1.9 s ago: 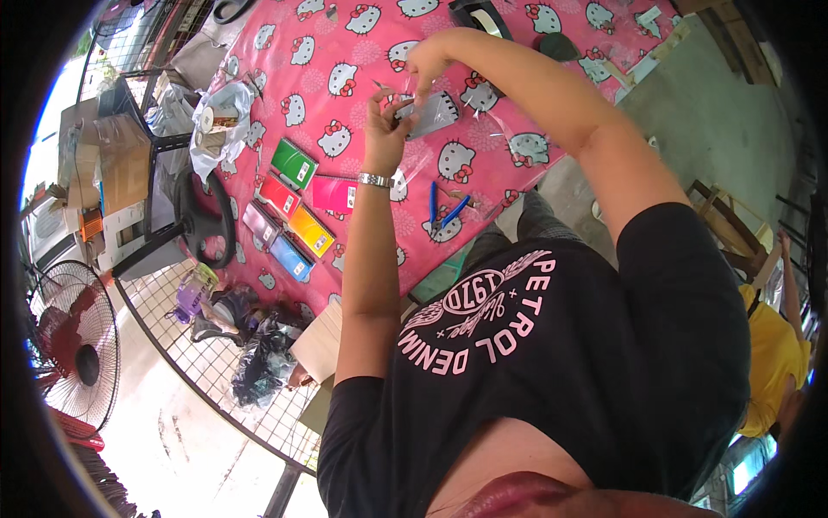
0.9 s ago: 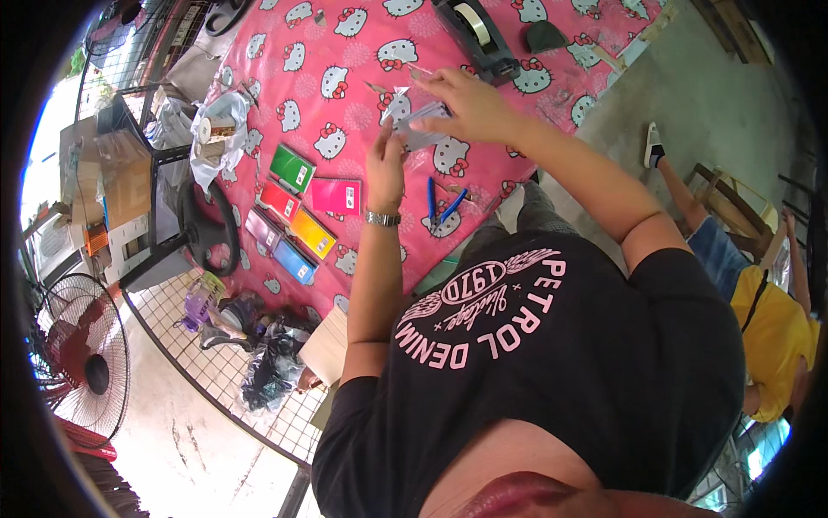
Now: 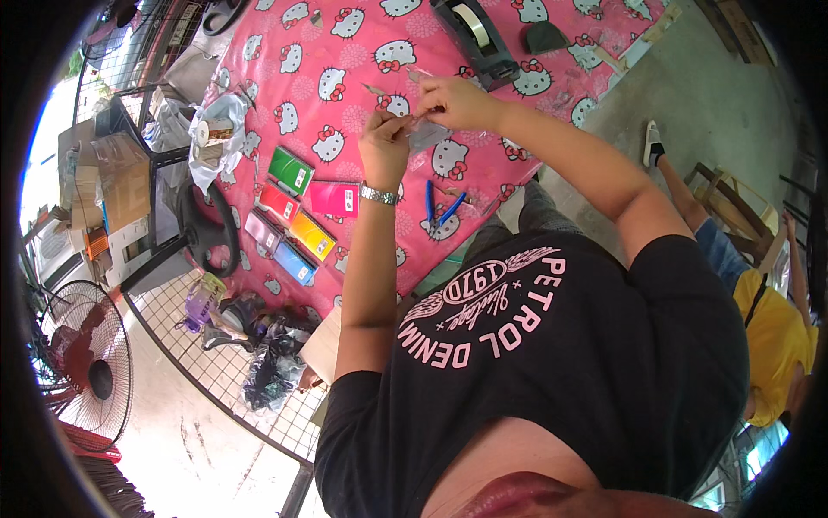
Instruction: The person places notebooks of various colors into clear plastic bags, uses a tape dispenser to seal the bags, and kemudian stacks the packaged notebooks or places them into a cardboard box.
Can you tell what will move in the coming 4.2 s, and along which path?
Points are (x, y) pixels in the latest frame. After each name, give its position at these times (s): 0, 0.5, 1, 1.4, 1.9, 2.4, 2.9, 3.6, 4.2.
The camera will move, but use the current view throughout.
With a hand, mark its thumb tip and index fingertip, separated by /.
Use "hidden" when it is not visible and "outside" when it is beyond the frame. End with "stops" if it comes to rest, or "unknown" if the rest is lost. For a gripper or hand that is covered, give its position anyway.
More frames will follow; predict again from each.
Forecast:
plastic-wrapped notebook bundle: (426, 131) (411, 132) (425, 123) (420, 126) (424, 124) (400, 118) hidden hidden hidden
green spiral notebook: (290, 170) (290, 170) (290, 170) (290, 170) (290, 170) (290, 170) (290, 170) (290, 170) (267, 192)
left hand: (404, 130)/(408, 113) (415, 150)/(408, 140) (416, 140)/(404, 128) (407, 134)/(397, 118) (407, 128)/(401, 116) (371, 142)/(369, 132) (428, 152)/(408, 138) (272, 254)/(268, 258) (286, 214)/(279, 214)
right hand: (431, 118)/(418, 115) (429, 144)/(430, 132) (491, 54)/(496, 58) (515, 100)/(516, 101) (416, 119)/(424, 86) (422, 137)/(390, 83) unknown

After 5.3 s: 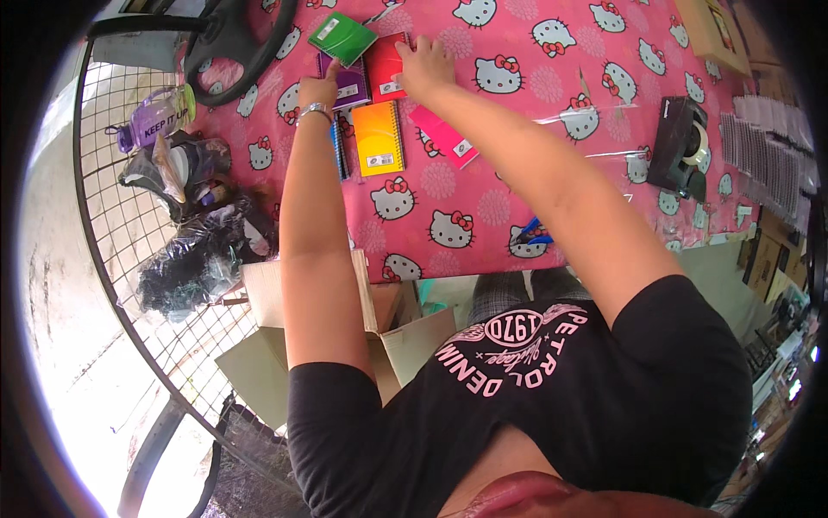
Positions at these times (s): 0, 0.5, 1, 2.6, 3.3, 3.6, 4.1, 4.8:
red spiral notebook: (386, 67) (405, 44) (342, 70) hidden hidden hidden hidden hidden
purple spiral notebook: (347, 83) (347, 83) hidden hidden hidden hidden (360, 52) hidden
yellow spiral notebook: (378, 139) (378, 139) (378, 139) (341, 66) (357, 75) hidden hidden hidden
pink spiral notebook: (444, 135) (444, 135) (444, 135) (309, 71) hidden hidden hidden hidden
blue spiral notebook: (338, 146) (338, 146) (338, 146) (333, 168) (317, 75) (344, 42) (348, 90) (423, 127)
left hand: (337, 59)/(313, 82) (336, 59)/(314, 64) (326, 76)/(312, 77) (322, 167)/(320, 159) (301, 51)/(320, 36) (331, 48)/(333, 51) (371, 113)/(348, 82) (432, 135)/(426, 110)
right hand: (400, 71)/(402, 43) (405, 39)/(421, 25) (427, 90)/(440, 59) (365, 92)/(364, 57) (328, 15)/(315, 34) (362, 50)/(380, 50) (370, 97)/(370, 54) (435, 141)/(438, 90)

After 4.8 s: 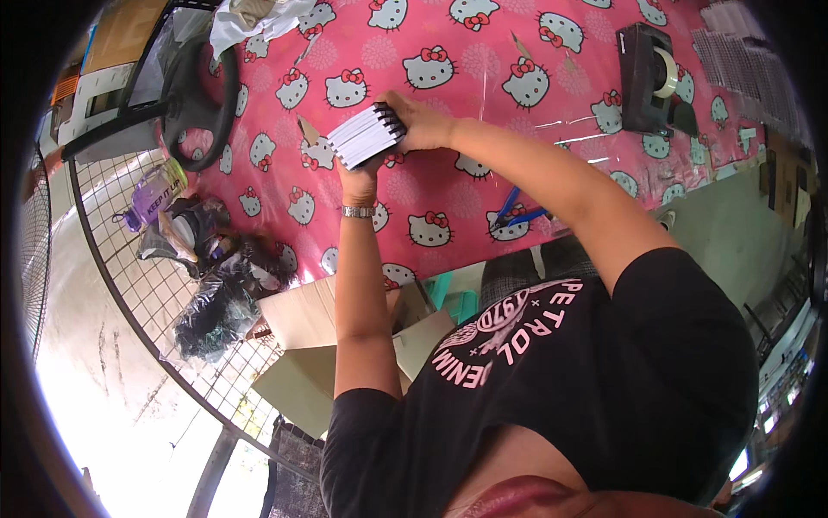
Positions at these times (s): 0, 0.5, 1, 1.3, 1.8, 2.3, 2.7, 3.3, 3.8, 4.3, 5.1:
blue spiral notebook: (370, 148) (349, 149) (551, 116) (533, 116) (547, 114) (547, 118) (547, 118) (543, 116) (547, 114) (543, 120) (548, 109)
blue-handled pliers: (514, 214) (514, 214) (514, 214) (514, 214) (529, 205) (452, 225) stops
clear plastic wrapping sheet: (537, 114) (537, 114) (537, 114) (537, 114) (537, 114) (537, 114) (543, 122) (539, 116) (525, 99) (531, 118) (535, 106)
left hand: (386, 150)/(374, 129) (381, 151)/(363, 124) (506, 146)/(497, 106) (501, 157)/(483, 103) (516, 187)/(504, 160) (529, 204)/(527, 170) (483, 156)/(483, 145) (566, 175)/(561, 133) (561, 158)/(555, 127) (494, 128)/(498, 114) (519, 107)/(522, 100)
right hand: (387, 156)/(375, 108) (372, 141)/(362, 117) (576, 114)/(568, 111) (553, 112)/(555, 125) (567, 105)/(594, 90) (557, 188)/(552, 176) (582, 132)/(580, 126) (601, 131)/(598, 116) (522, 68)/(517, 53) (551, 129)/(548, 121) (510, 140)/(507, 137)

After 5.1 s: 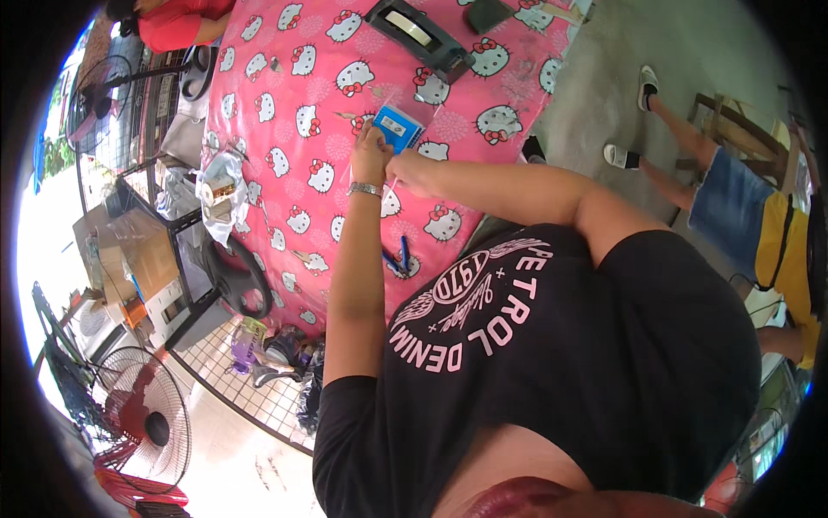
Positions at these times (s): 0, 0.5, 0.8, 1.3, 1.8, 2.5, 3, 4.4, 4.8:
blue spiral notebook: (393, 132) (395, 133) (386, 136) (385, 138) (388, 136) (386, 143) (422, 153) (432, 162) (437, 158)
clear plastic wrapping sheet: (396, 132) (396, 130) (389, 128) (389, 131) (391, 132) (387, 144) (424, 151) (431, 162) (439, 157)
left hand: (384, 146)/(379, 141) (377, 149)/(377, 143) (384, 155)/(383, 154) (393, 160)/(379, 144) (410, 157)/(386, 143) (418, 167)/(390, 149) (422, 182)/(408, 159) (437, 176)/(428, 173) (438, 172)/(426, 169)
right hand: (390, 175)/(392, 172) (416, 194)/(393, 156) (412, 196)/(391, 161) (448, 51)/(452, 54) (468, 99)/(468, 101) (398, 129)/(385, 114) (401, 131)/(419, 131) (445, 166)/(448, 161) (446, 51)/(454, 56)

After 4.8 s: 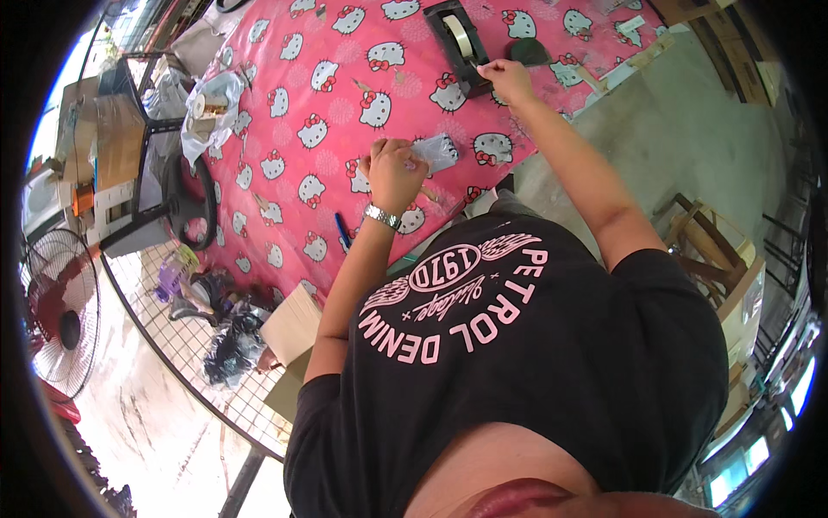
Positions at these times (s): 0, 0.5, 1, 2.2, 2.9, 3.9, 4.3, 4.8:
blue spiral notebook: (431, 154) (431, 155) (422, 164) (409, 157) (401, 160) (408, 160) (409, 158) (426, 149)
clear plastic wrapping sheet: (431, 154) (431, 155) (422, 164) (408, 154) (401, 160) (408, 160) (409, 158) (426, 149)
left hand: (425, 167)/(416, 160) (424, 163)/(414, 148) (408, 182)/(396, 176) (394, 166)/(397, 150) (403, 180)/(401, 168) (394, 157)/(395, 146) (391, 154)/(389, 142) (435, 158)/(418, 122)
right hand: (479, 67)/(483, 74) (421, 134)/(430, 132) (424, 178)/(402, 149) (422, 147)/(406, 132) (419, 171)/(417, 162) (491, 111)/(492, 112) (399, 146)/(407, 124) (446, 185)/(444, 128)

